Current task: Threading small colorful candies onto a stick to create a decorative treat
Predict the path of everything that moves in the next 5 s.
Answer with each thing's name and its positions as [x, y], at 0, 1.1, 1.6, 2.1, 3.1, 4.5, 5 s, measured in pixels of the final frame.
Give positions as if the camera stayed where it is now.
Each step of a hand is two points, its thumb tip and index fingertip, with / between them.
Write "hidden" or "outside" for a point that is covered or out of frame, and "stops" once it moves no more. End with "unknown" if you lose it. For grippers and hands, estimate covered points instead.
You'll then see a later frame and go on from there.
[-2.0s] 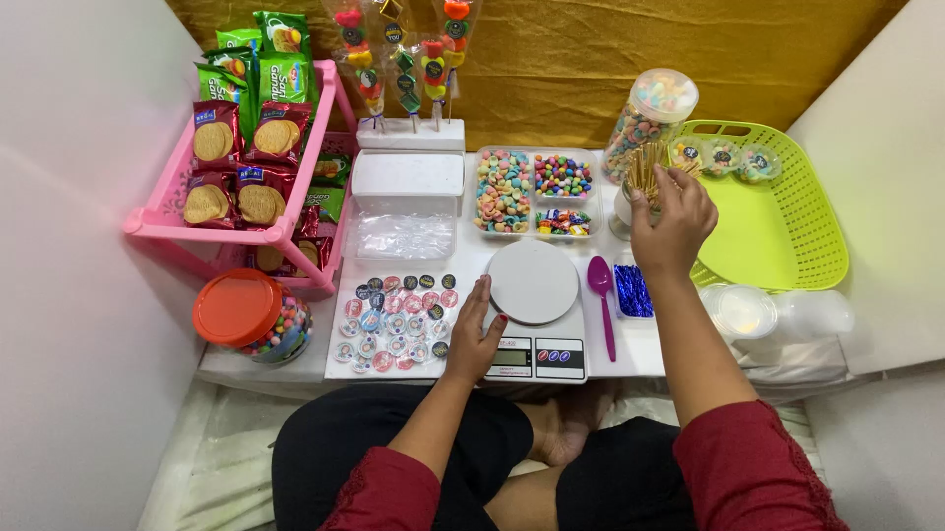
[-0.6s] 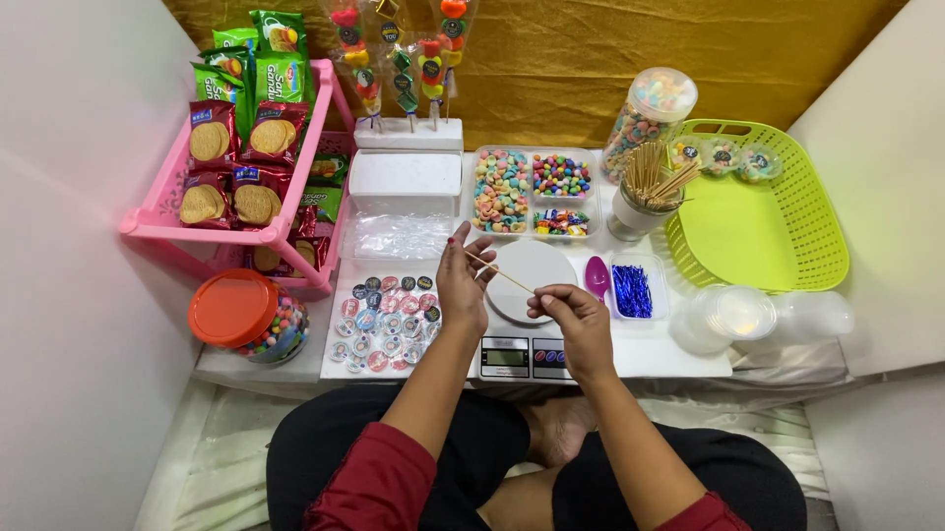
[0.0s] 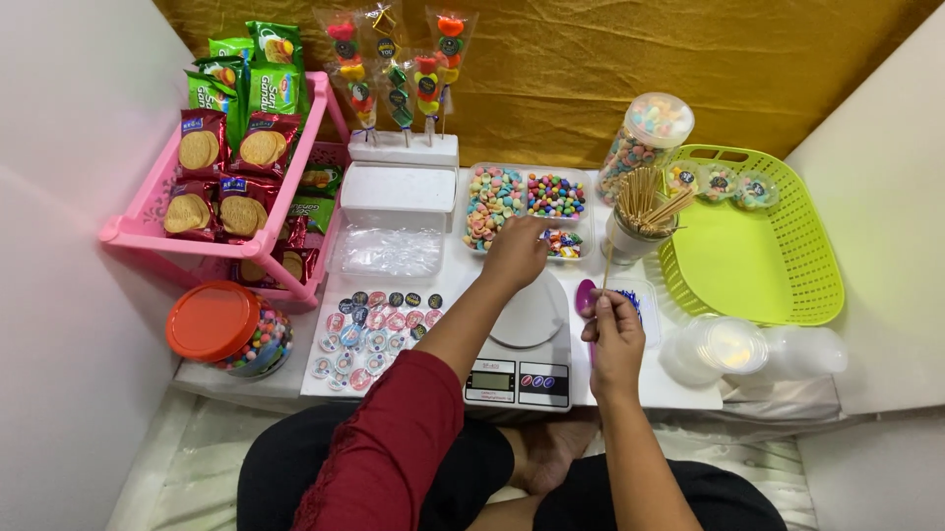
wooden skewer: [607, 276] [555, 291] [510, 315] [504, 329] [509, 328] [520, 318] [524, 315]
red wrapped candy: hidden [502, 276] [483, 303] [472, 290] [490, 289] [517, 302] [524, 307]
left hand: [547, 242]/[560, 226] [502, 280]/[503, 276] [480, 304]/[484, 300] [468, 292]/[471, 273] [486, 289]/[464, 263] [516, 303]/[518, 305] [521, 308]/[524, 310]
right hand: [604, 299]/[594, 293] [561, 313]/[551, 308] [532, 353]/[521, 348] [535, 360]/[519, 348] [532, 361]/[518, 350] [533, 353]/[521, 341] [537, 352]/[525, 340]

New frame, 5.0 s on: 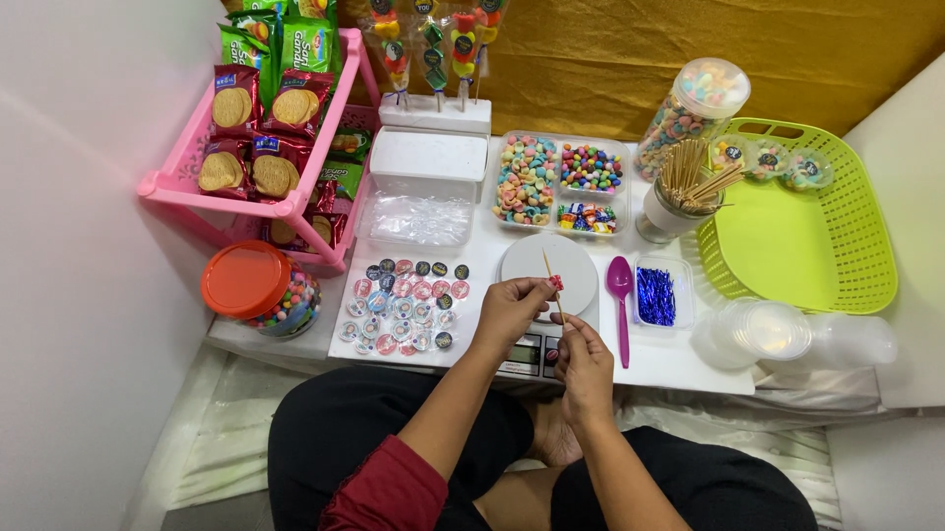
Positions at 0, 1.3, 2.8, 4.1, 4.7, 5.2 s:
wooden skewer: [555, 291] [590, 298] [589, 293] [557, 303] [558, 305] [551, 277]
red wrapped candy: [555, 283] [590, 297] [589, 295] [559, 309] [558, 308] [549, 275]
orange wrapped candy: hidden hidden [597, 213] [546, 260] [554, 264] [544, 236]
left hand: [553, 283]/[555, 286] [579, 218]/[576, 215] [593, 214]/[594, 208] [548, 259]/[542, 246] [557, 264]/[552, 251] [545, 236]/[538, 227]
right hand: [566, 329]/[555, 316] [592, 309]/[586, 306] [592, 308]/[590, 302] [564, 322]/[562, 316] [563, 321]/[560, 314] [555, 288]/[553, 281]

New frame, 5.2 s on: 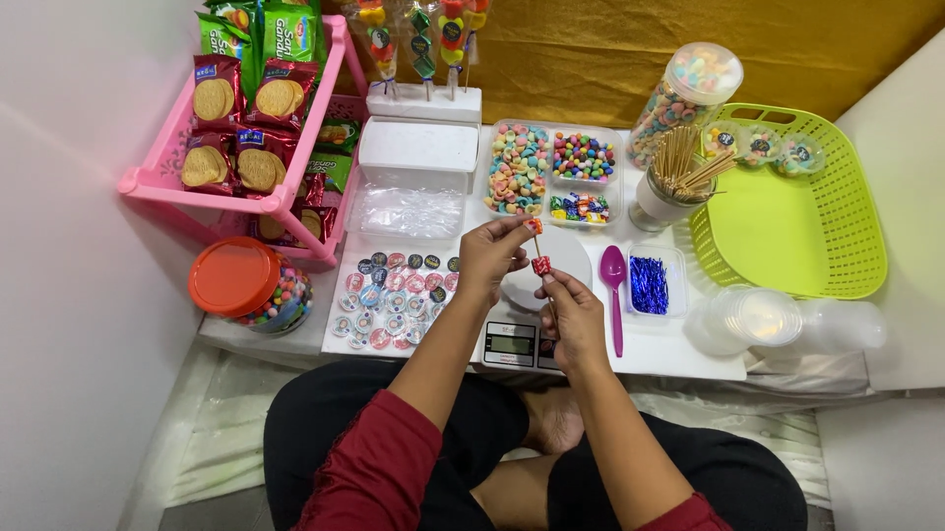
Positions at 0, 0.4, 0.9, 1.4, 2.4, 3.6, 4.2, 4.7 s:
wooden skewer: [542, 267] [538, 269] [537, 283] [539, 286] [539, 277] [543, 276] [549, 274] [551, 270]
orange wrapped candy: [534, 226] [529, 230] [530, 241] [532, 237] [535, 232] [542, 238] [548, 245] [552, 251]
left hand: [536, 226]/[529, 217] [529, 233]/[526, 231] [529, 242]/[526, 241] [531, 237]/[530, 232] [538, 233]/[532, 230] [545, 239]/[539, 236] [552, 243]/[546, 238] [554, 249]/[549, 244]

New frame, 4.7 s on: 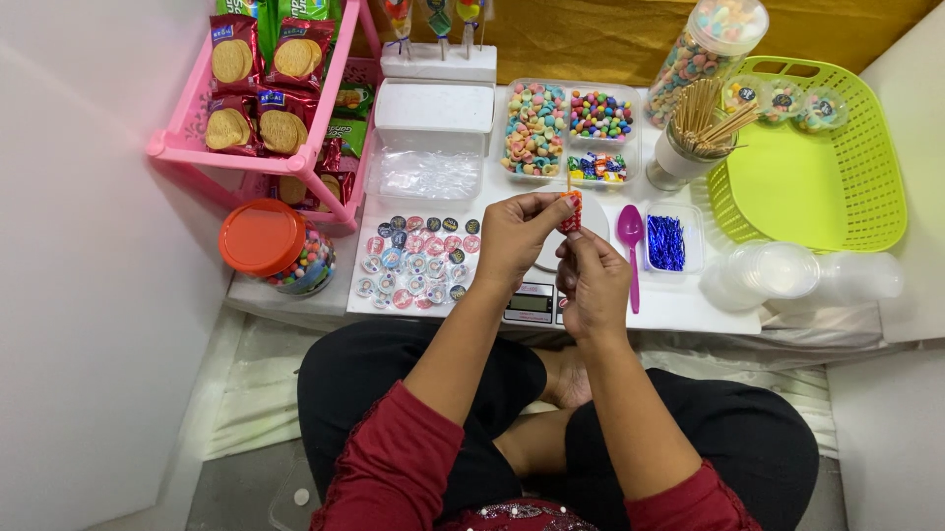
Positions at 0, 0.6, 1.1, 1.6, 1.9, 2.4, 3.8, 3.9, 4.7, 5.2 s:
wooden skewer: [571, 224] [578, 220] [624, 214] [625, 211] [623, 216] [620, 216] [616, 215] [616, 217] [571, 216] [550, 253]
red wrapped candy: [570, 223] [577, 219] [625, 208] [625, 208] [623, 211] [620, 212] [616, 213] [616, 213] [571, 218] [550, 254]
orange wrapped candy: [573, 204] [579, 201] [627, 192] [627, 193] [625, 197] [621, 198] [618, 198] [618, 198] [570, 201] [545, 239]
green wrapped candy: hidden hidden hidden hidden hidden hidden hidden [592, 145] [554, 214] [520, 199]
left hand: [575, 201]/[570, 197] [556, 174]/[561, 178] [576, 149]/[579, 149] [578, 153]/[588, 159] [578, 155]/[586, 161] [576, 155]/[582, 165] [579, 151]/[586, 150] [589, 151]/[595, 142] [557, 216]/[559, 207] [514, 195]/[524, 184]
right hand: [571, 234]/[566, 222] [579, 227]/[572, 221] [624, 213]/[619, 215] [623, 216]/[618, 217] [622, 218]/[617, 219] [618, 220]/[613, 219] [616, 220]/[610, 218] [615, 221]/[611, 219] [573, 227]/[566, 222] [556, 263]/[551, 255]

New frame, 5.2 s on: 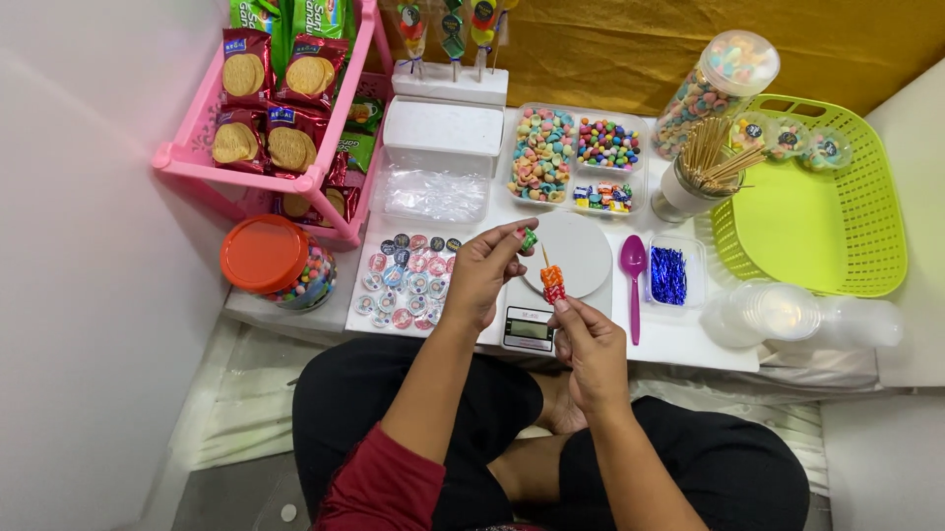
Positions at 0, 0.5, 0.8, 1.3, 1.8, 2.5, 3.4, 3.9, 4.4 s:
orange wrapped candy: [551, 276] [543, 275] [546, 277] [548, 280] [557, 278] [559, 276] [560, 270] [569, 265] [571, 273]
green wrapped candy: [529, 237] [534, 237] [542, 246] [547, 256] [556, 260] [556, 257] [557, 251] [570, 247] [574, 255]
left hand: [523, 233]/[532, 222] [534, 228]/[537, 210] [537, 243]/[521, 205] [546, 251]/[524, 219] [560, 262]/[544, 232] [556, 268]/[550, 253] [558, 255]/[552, 242] [566, 264]/[554, 240] [565, 279]/[563, 257]
right hand: [561, 302]/[556, 292] [552, 301]/[547, 290] [555, 304]/[551, 293] [556, 307]/[551, 297] [562, 304]/[559, 295] [563, 303]/[558, 295] [563, 284]/[558, 280] [574, 266]/[572, 262] [583, 261]/[579, 256]

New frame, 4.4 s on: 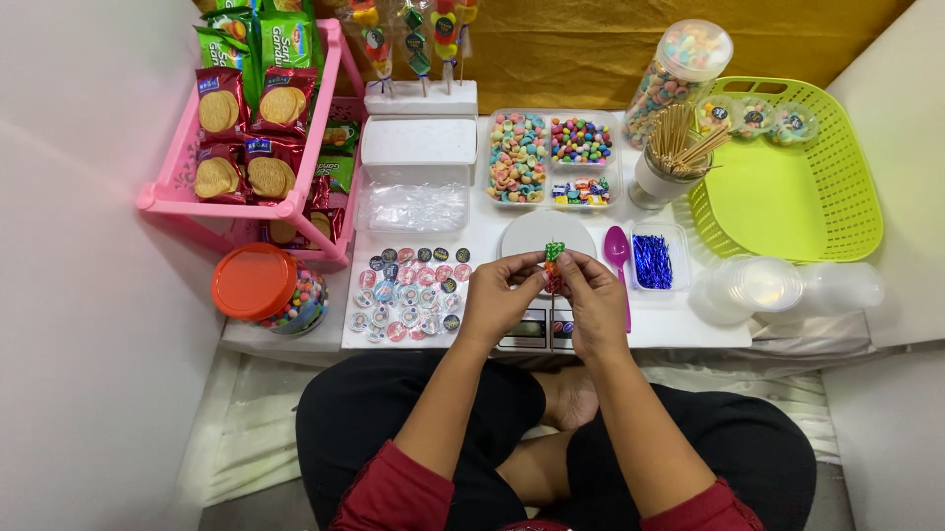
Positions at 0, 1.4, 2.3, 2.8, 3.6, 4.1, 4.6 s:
wooden skewer: [552, 289] [556, 287] [530, 265] [543, 270] stops
red wrapped candy: [552, 283] [556, 288] [530, 264] [542, 269] stops
orange wrapped candy: [552, 268] [558, 272] [524, 250] [531, 258] stops
green wrapped candy: [554, 251] [560, 255] [518, 234] [521, 247] [517, 261] stops
left hand: [547, 275]/[543, 254] [550, 290]/[543, 243] [528, 264]/[502, 228] [503, 248]/[506, 234] [501, 262]/[506, 259] [503, 264]/[508, 259] [514, 273]/[515, 254]
right hand: [563, 256]/[558, 252] [571, 248]/[564, 241] [534, 297]/[537, 286] [561, 292]/[560, 282] [567, 269]/[566, 261] [568, 268]/[567, 260] [559, 274]/[556, 259]

